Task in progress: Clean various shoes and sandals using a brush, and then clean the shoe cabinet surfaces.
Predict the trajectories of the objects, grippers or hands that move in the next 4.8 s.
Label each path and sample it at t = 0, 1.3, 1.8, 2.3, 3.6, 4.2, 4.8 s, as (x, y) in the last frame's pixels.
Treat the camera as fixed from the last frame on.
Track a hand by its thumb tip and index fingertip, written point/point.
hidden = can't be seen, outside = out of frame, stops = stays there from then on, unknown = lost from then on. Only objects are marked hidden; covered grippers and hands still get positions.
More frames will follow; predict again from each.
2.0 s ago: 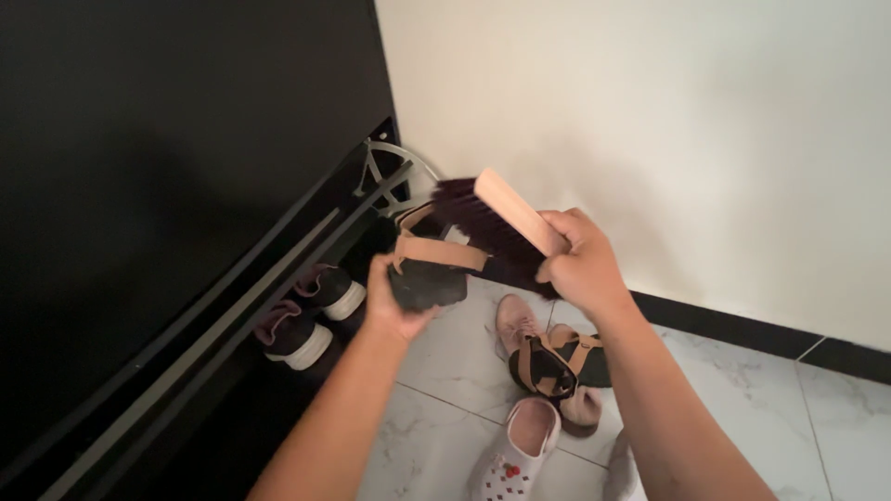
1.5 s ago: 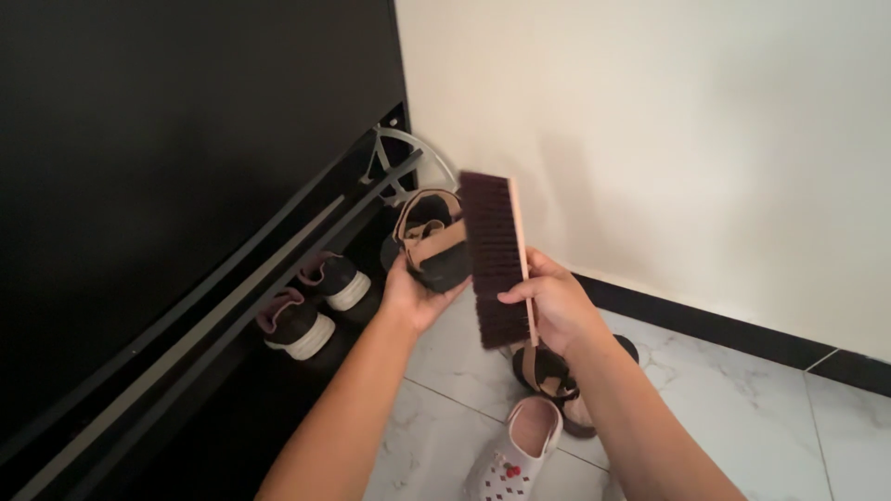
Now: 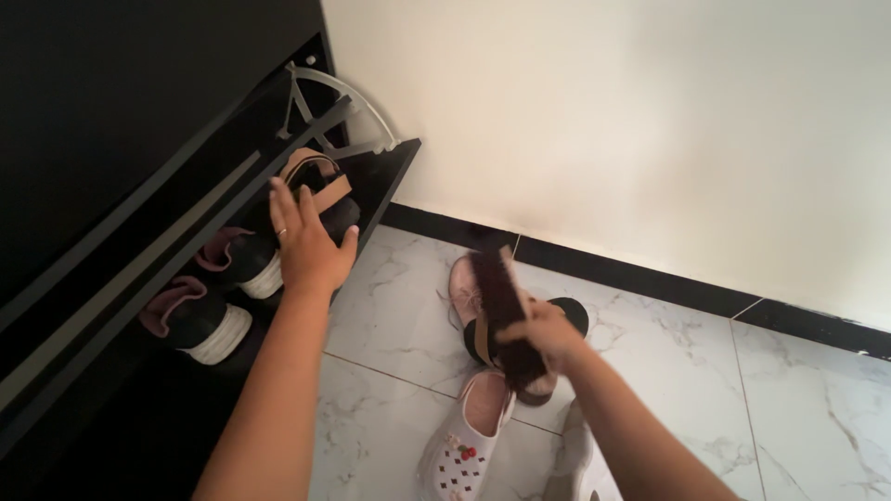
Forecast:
hand brush with dark bristles: (507, 315) (425, 249) (425, 238) (495, 156) (507, 174) (519, 129) (565, 211)
black sandal with tan straps: (535, 328) (438, 249) (429, 162) (466, 236) (428, 187) (357, 148) (410, 192)
left hand: (353, 232)/(305, 180) (426, 232)/(442, 250) (399, 243)/(397, 221) (423, 283)/(442, 200) (300, 162)/(371, 179) (264, 166)/(327, 153) (330, 222)/(379, 202)
right hand: (505, 331)/(504, 316) (454, 310)/(449, 259) (492, 275)/(475, 216) (542, 211)/(585, 142) (538, 243)/(542, 155) (544, 217)/(538, 130) (577, 233)/(597, 169)

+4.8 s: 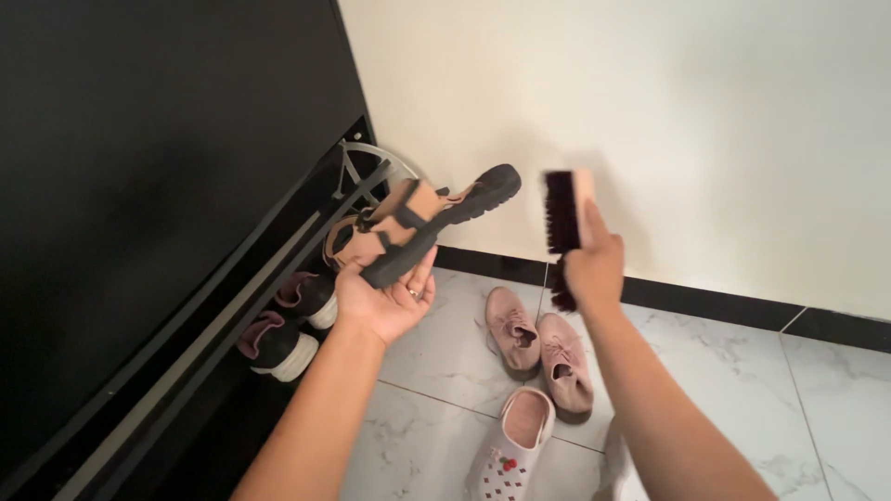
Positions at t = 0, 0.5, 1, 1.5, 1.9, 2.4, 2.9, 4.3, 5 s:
hand brush with dark bristles: (567, 234) (503, 244) (557, 228) (573, 242) (586, 243) (588, 281) (586, 320) (517, 247) (479, 286)
black sandal with tan straps: (420, 225) (420, 227) (414, 200) (411, 188) (401, 198) (404, 206) stops
pink lace-up sneaker: (512, 331) (512, 331) (512, 331) (512, 331) (512, 331) (551, 268) (534, 303) (476, 288) (424, 317)
left hand: (371, 256)/(408, 238) (406, 247)/(435, 235) (433, 214)/(420, 209) (424, 207)/(445, 202) (407, 207)/(429, 212) (537, 337)/(533, 323) (508, 370)/(497, 352) (450, 334)/(430, 339) (408, 277)/(416, 278)
right hand: (580, 252)/(590, 196) (518, 274)/(532, 214) (557, 263)/(576, 213) (577, 272)/(593, 229) (587, 274)/(606, 234) (589, 301)/(600, 270) (589, 330)/(600, 300) (514, 251)/(520, 221) (491, 282)/(480, 243)

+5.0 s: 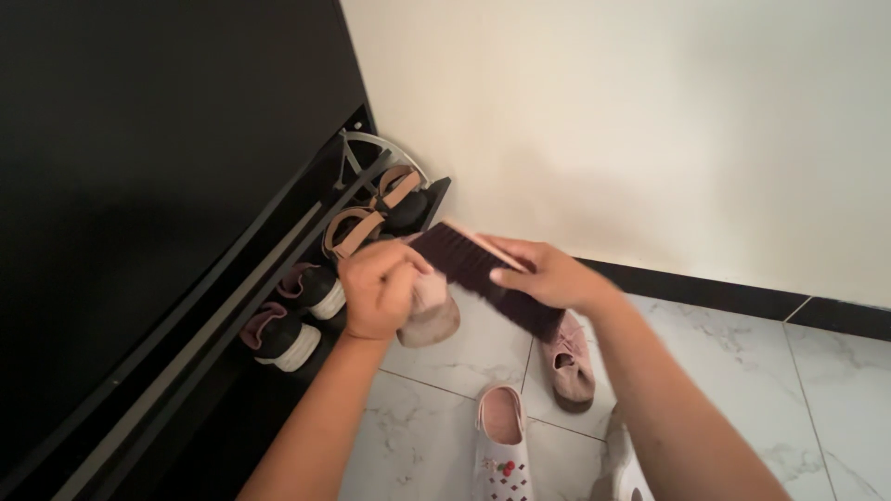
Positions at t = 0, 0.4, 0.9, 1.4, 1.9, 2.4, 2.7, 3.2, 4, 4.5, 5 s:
hand brush with dark bristles: (484, 276) (461, 278) (462, 253) (497, 215) (486, 230) (554, 272) (576, 385) (555, 368) (478, 290) (528, 256) (546, 239)
pink lace-up sneaker: (427, 303) (416, 339) (428, 287) (285, 375) (299, 460) (277, 432) (236, 436) stops
pink lace-up sneaker: (568, 362) (568, 362) (568, 362) (568, 362) (568, 362) (568, 362) (568, 362) (579, 351) (448, 312) (479, 299) (469, 266)
left hand: (412, 267)/(420, 268) (374, 230)/(402, 233) (361, 238)/(385, 217) (366, 317)/(319, 305) (339, 401)/(291, 385) (308, 376)/(290, 359) (446, 362)/(438, 338) (465, 383)/(451, 355) (456, 296)/(457, 290) (468, 290)/(476, 293) (428, 255)/(462, 267)
right hand: (496, 271)/(485, 232) (493, 266)/(476, 224) (487, 267)/(481, 219) (495, 219)/(500, 196) (486, 229)/(487, 216) (542, 278)/(556, 275) (575, 394)/(587, 379) (556, 375)/(564, 364) (490, 285)/(481, 270) (541, 247)/(538, 237) (560, 229)/(557, 224)

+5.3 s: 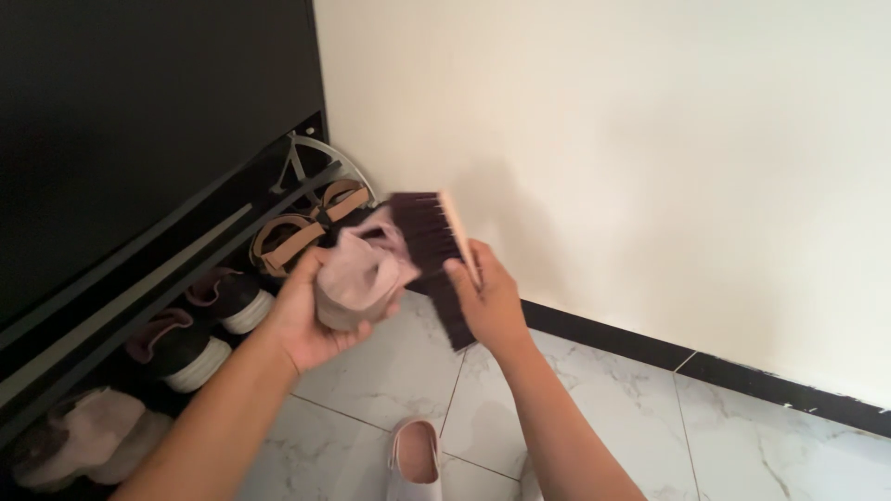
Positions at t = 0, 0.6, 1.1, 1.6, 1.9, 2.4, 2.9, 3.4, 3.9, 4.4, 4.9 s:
hand brush with dark bristles: (439, 262) (389, 267) (492, 257) (441, 260) (457, 257) (407, 282) (452, 271) (385, 286) (478, 253) (421, 260) (339, 306)
pink lace-up sneaker: (366, 270) (353, 245) (435, 281) (400, 258) (404, 266) (379, 231) (388, 254) (421, 277) (405, 298) (329, 290) (222, 378)
left hand: (331, 251)/(377, 264) (298, 240)/(353, 244) (402, 284)/(410, 288) (391, 286)/(377, 255) (406, 311)/(374, 256) (383, 306)/(351, 246) (369, 309)/(362, 267) (375, 330)/(377, 287) (378, 293)/(386, 300) (318, 287)/(354, 279) (286, 384)/(308, 391)
right hand: (451, 265)/(460, 247) (406, 283)/(423, 259) (496, 254)/(507, 252) (449, 255)/(463, 247) (457, 259)/(475, 243) (415, 282)/(436, 272) (457, 265)/(468, 255) (404, 281)/(420, 270) (477, 261)/(490, 254) (400, 274)/(398, 270) (328, 307)/(317, 305)

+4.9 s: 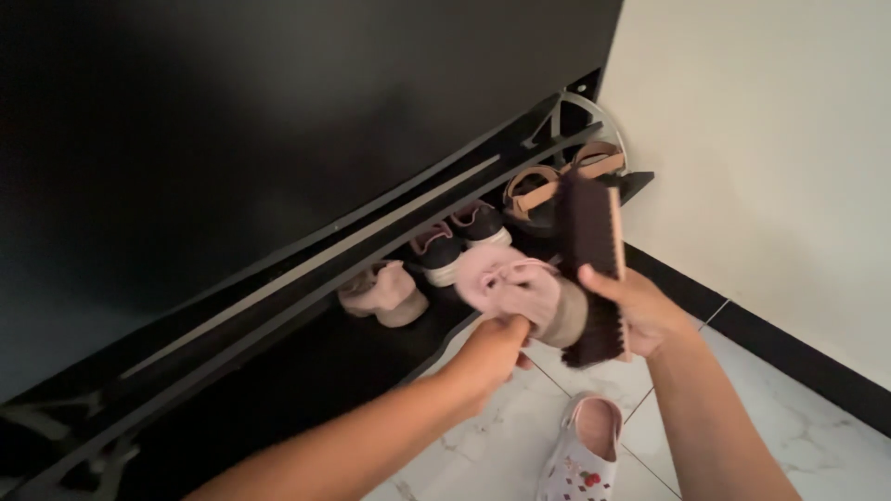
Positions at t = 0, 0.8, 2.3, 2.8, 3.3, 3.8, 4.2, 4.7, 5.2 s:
hand brush with dark bristles: (593, 270) (552, 273) (463, 331) (425, 354) (473, 302) (565, 279) (773, 348) (710, 373) (692, 326)
pink lace-up sneaker: (383, 294) (375, 307) (310, 334) (333, 328) (357, 322) stops
pink lace-up sneaker: (518, 291) (476, 282) (396, 305) (365, 326) (385, 297) (407, 294) stops
white clog with charms: (583, 452) (583, 452) (583, 452) (583, 452) (583, 452) (583, 452) (583, 452) (636, 368) (624, 286)
left hand: (527, 323)/(539, 337) (395, 330)/(382, 283) (333, 348)/(316, 301) (362, 302)/(370, 280) (418, 310)/(363, 273) (516, 297)/(495, 236) (643, 493)/(617, 419) (643, 407)/(639, 381) (641, 328)/(633, 310)
right hand: (590, 267)/(567, 265) (547, 264)/(530, 277) (457, 346)/(454, 306) (425, 370)/(423, 328) (467, 316)/(462, 290) (557, 283)/(557, 262) (776, 345)/(774, 342) (734, 361)/(718, 348) (704, 340)/(725, 312)

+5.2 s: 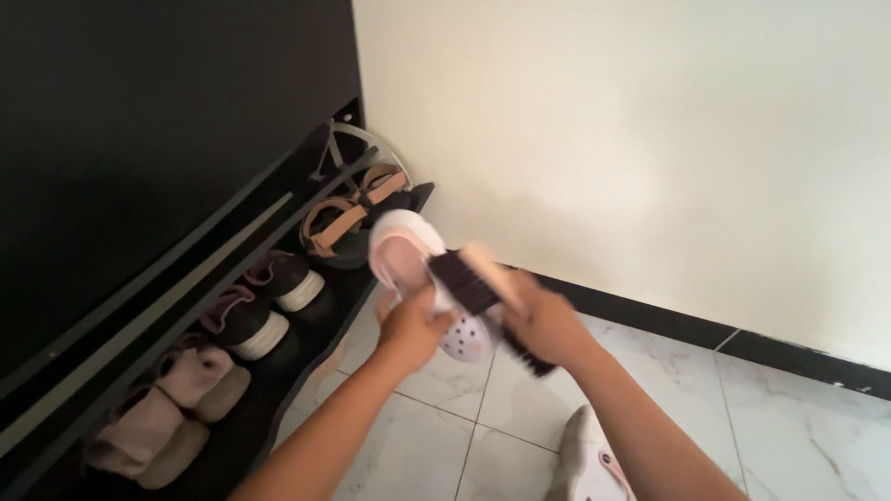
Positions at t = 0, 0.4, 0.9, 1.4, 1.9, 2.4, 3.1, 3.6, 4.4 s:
hand brush with dark bristles: (490, 301) (454, 272) (506, 246) (270, 332) (143, 440) (165, 427) (200, 390) (300, 334) (571, 439)
white clog with charms: (429, 284) (472, 219) (443, 274) (179, 390) outside outside outside outside outside
white clog with charms: (590, 459) (590, 459) (590, 459) hidden hidden hidden hidden hidden outside
left hand: (455, 316)/(446, 301) (425, 246)/(436, 237) (411, 276)/(428, 272) (153, 420)/(163, 450) outside outside outside (158, 490)/(136, 451) outside/(538, 500)
right hand: (500, 310)/(510, 280) (490, 298)/(512, 256) (496, 258)/(524, 230) (253, 354)/(251, 307) (120, 476)/(117, 439) (137, 452)/(136, 409) (172, 410)/(184, 369) (290, 356)/(297, 318) (555, 427)/(559, 444)

